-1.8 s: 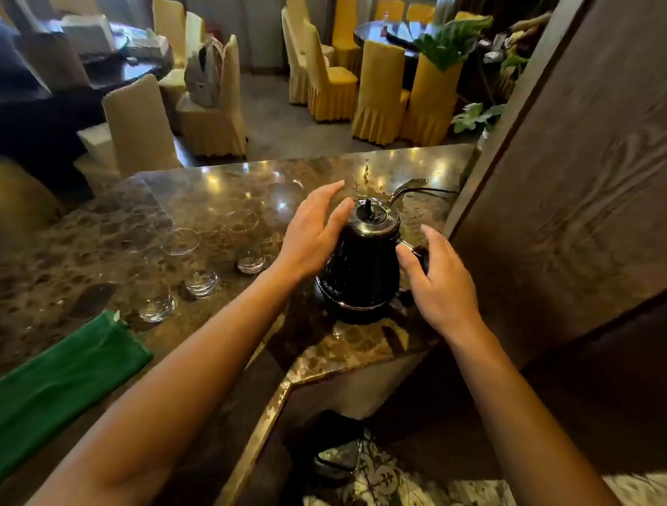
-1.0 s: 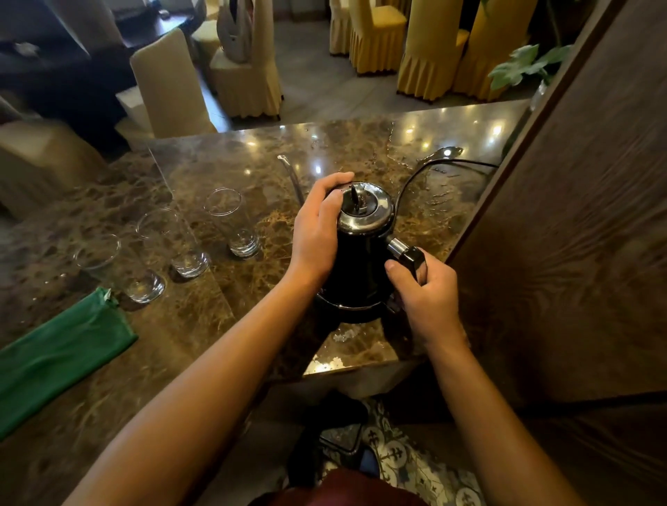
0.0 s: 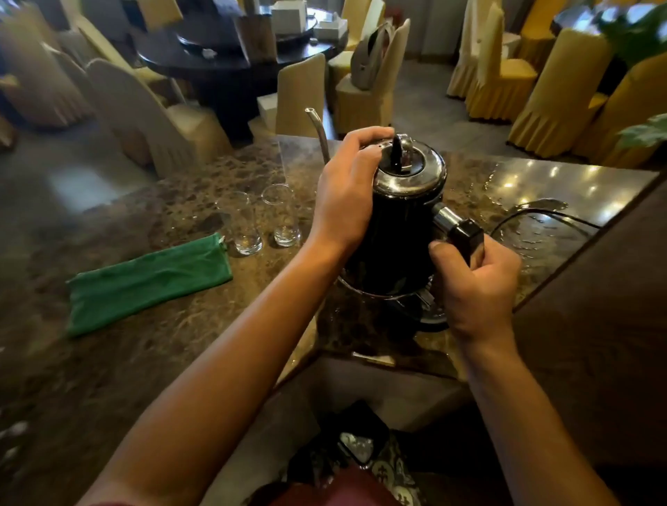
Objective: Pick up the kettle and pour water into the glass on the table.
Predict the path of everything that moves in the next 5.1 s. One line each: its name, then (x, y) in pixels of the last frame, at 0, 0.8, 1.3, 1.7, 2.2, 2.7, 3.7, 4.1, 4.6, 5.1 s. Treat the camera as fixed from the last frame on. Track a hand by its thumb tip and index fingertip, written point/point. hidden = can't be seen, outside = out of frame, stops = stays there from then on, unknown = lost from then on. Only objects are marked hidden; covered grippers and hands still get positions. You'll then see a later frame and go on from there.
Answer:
black gooseneck kettle: (396, 224) (298, 256) (294, 272) (306, 272) (318, 268) (323, 268) (328, 254) (327, 259) (331, 277) (329, 299)
clear drinking glass: (241, 223) (241, 223) (245, 231) (249, 260) (252, 263) (246, 265) stops
left hand: (370, 149)/(386, 140) (246, 236)/(209, 197) (260, 234)/(248, 212) (264, 268)/(255, 239) (266, 275)/(253, 249) stops
right hand: (434, 239)/(449, 274) (339, 267)/(341, 301) (331, 278)/(359, 316) (353, 277)/(371, 312) (367, 264)/(390, 292) (367, 245)/(387, 262) (339, 200)/(360, 206) (344, 208)/(363, 212) (360, 232)/(377, 239) (370, 262)/(389, 274)

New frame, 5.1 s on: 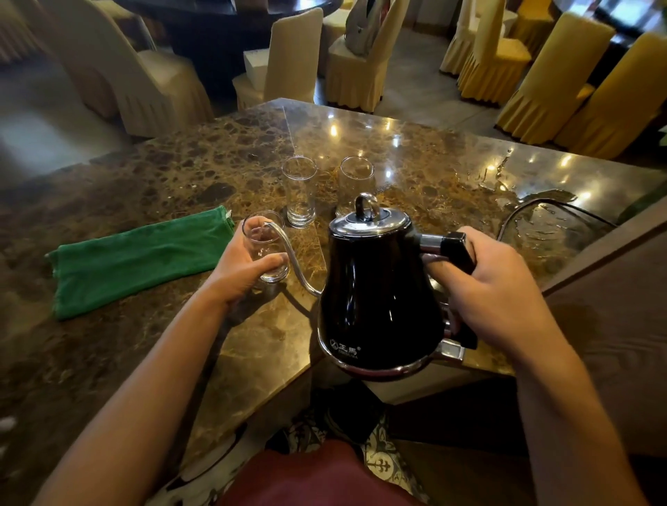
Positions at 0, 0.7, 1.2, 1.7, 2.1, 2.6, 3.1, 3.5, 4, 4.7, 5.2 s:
black gooseneck kettle: (377, 292) (382, 289) (390, 284) (394, 283) (399, 279) (424, 279) (436, 291) (435, 293) (442, 298) (436, 298) (433, 298)
clear drinking glass: (267, 246) (268, 244) (250, 185) stops
clear drinking glass: (299, 191) (299, 191) (299, 191) (299, 191) (299, 191) (299, 191) (299, 191) (306, 234) (305, 243) stops
left hand: (286, 259)/(273, 227) (291, 251)/(271, 223) (274, 189)/(251, 163) (271, 183)/(247, 163) (267, 195)/(231, 177) (317, 218)/(270, 182) (328, 192)/(291, 166) (333, 236)/(306, 210) (330, 250)/(305, 223) stops
right hand: (425, 256)/(444, 268) (445, 267)/(450, 306) (475, 266)/(454, 311) (477, 266)/(449, 289) (479, 261)/(446, 285) (503, 265)/(491, 315) (513, 277)/(504, 326) (516, 277)/(503, 321) (491, 290)/(504, 305) (471, 273)/(486, 297) (465, 265)/(479, 289)

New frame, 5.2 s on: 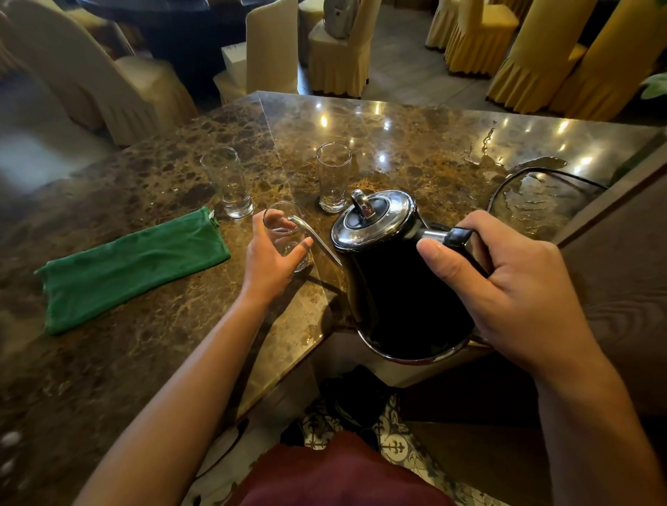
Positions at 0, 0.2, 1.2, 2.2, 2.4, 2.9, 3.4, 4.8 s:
black gooseneck kettle: (400, 280) (399, 280) (393, 281) (391, 287) (395, 292) (424, 290) (439, 279) (471, 268)
clear drinking glass: (289, 237) (288, 237) (287, 236) (287, 233) (286, 233) (288, 236) (291, 191) (281, 179)
left hand: (310, 243)/(284, 217) (312, 242)/(285, 216) (309, 243)/(283, 218) (308, 251)/(287, 233) (307, 252)/(287, 233) (313, 245)/(289, 221) (313, 196)/(288, 178) (358, 212)/(318, 174)
right hand: (427, 243)/(447, 266) (422, 241)/(445, 267) (398, 246)/(441, 274) (421, 255)/(453, 286) (428, 251)/(453, 288) (489, 281)/(484, 295) (508, 269)/(507, 281) (528, 260)/(536, 282)

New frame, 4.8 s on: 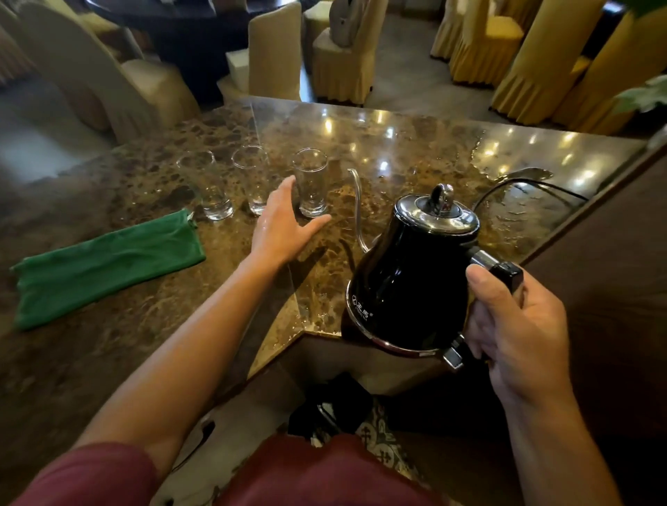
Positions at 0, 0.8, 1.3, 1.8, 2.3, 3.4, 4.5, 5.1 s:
black gooseneck kettle: (417, 276) (454, 296) (438, 321) (441, 325) (447, 312) (445, 322) (420, 324) (434, 304)
clear drinking glass: (312, 183) (315, 234) (305, 253) (306, 253) (305, 253) (305, 254) (304, 252) (307, 229)
left hand: (330, 217)/(293, 178) (337, 241)/(322, 214) (326, 264)/(304, 234) (329, 264)/(306, 235) (328, 263)/(304, 237) (328, 261)/(303, 238) (323, 260)/(300, 238) (329, 234)/(303, 213)
right hand: (472, 270)/(476, 292) (519, 290)/(532, 322) (512, 295)/(525, 329) (486, 286)/(513, 321) (454, 258)/(482, 282) (435, 283)/(478, 307) (467, 298)/(494, 338) (524, 278)/(508, 339)

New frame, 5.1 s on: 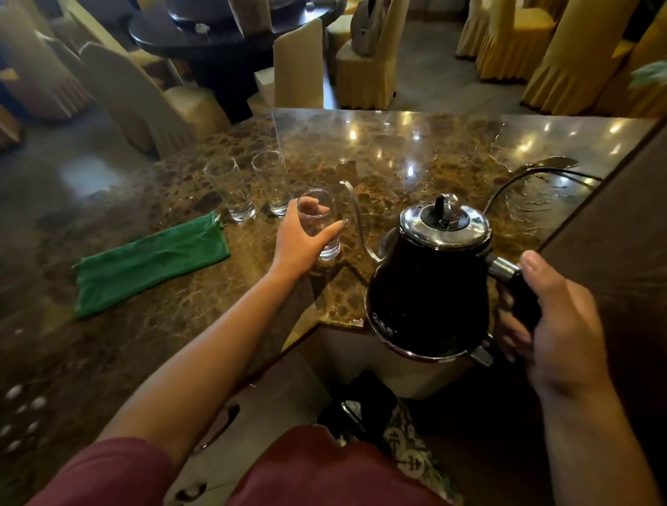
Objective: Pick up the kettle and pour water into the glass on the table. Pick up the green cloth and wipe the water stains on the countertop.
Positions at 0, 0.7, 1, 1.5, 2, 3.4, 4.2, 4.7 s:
black gooseneck kettle: (431, 282) (438, 238) (444, 210) (442, 223) (459, 235) (448, 237) (432, 241) (432, 241)
clear drinking glass: (321, 224) (321, 181) stops
left hand: (341, 227)/(317, 209) (339, 179)/(317, 167) (339, 180)/(317, 166) (339, 180)/(317, 166) (340, 180)/(318, 166) (340, 178)/(317, 165) (307, 218)/(293, 203) (228, 265)/(224, 249)
right hand: (520, 252)/(505, 313) (498, 208)/(478, 252) (493, 183)/(471, 219) (484, 194)/(464, 228) (502, 208)/(485, 242) (478, 215)/(461, 248) (453, 219)/(455, 210) (313, 240)/(312, 209)

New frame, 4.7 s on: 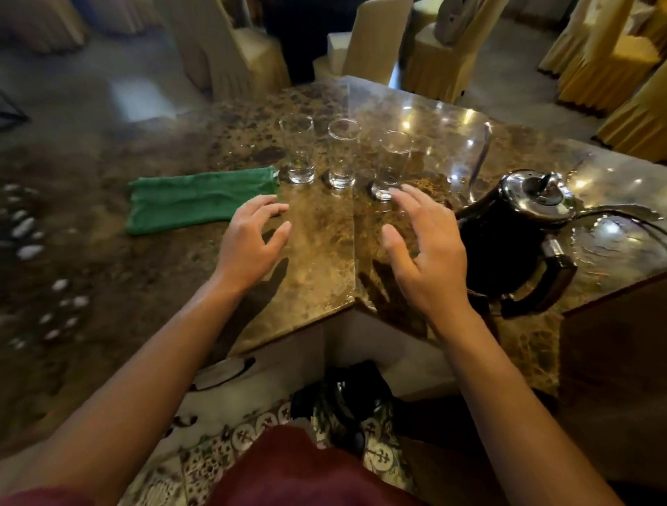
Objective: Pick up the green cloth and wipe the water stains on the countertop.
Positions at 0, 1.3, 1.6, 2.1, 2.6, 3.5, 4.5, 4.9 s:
green cloth: (198, 199) (205, 199) (205, 200) (188, 193) (170, 258) outside outside outside
left hand: (286, 225)/(285, 208) (175, 197)/(160, 169) (175, 197)/(165, 178) (163, 210)/(147, 200) (147, 294)/(159, 271) outside outside outside
right hand: (389, 225)/(393, 193) (239, 192)/(255, 162) (242, 194)/(254, 171) (218, 183)/(211, 166) (163, 200)/(127, 177) outside outside outside

